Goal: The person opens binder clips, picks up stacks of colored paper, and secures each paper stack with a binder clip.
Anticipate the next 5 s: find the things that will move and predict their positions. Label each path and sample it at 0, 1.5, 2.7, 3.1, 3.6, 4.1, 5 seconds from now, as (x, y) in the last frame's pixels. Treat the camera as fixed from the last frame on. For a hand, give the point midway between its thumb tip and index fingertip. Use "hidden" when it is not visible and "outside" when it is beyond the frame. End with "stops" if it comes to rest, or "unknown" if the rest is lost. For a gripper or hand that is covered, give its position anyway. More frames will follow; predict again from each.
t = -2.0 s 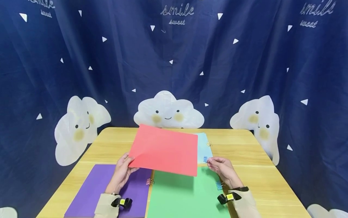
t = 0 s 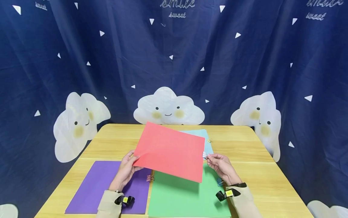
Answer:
red paper stack: (171, 152) (171, 153) (149, 142) (140, 140) (133, 139) (129, 139) (126, 145)
blue binder clip: (205, 156) (203, 152) (181, 137) (172, 135) (163, 135) (157, 137) (152, 139)
left hand: (138, 154) (139, 155) (116, 148) (109, 148) (103, 147) (100, 146) (97, 149)
right hand: (208, 158) (208, 152) (185, 140) (173, 137) (160, 136) (152, 142) (144, 148)

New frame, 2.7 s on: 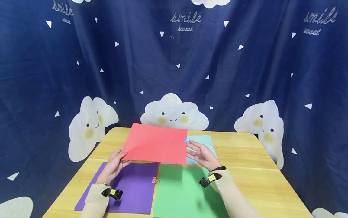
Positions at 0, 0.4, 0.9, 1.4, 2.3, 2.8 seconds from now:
red paper stack: (156, 144) (148, 142) (141, 141) (136, 141) (133, 147) (135, 146)
blue binder clip: (186, 140) (177, 138) (168, 138) (163, 140) (158, 142) (159, 141)
left hand: (125, 149) (118, 148) (112, 148) (109, 147) (106, 150) (106, 145)
right hand: (190, 143) (179, 140) (167, 139) (158, 144) (151, 150) (150, 149)

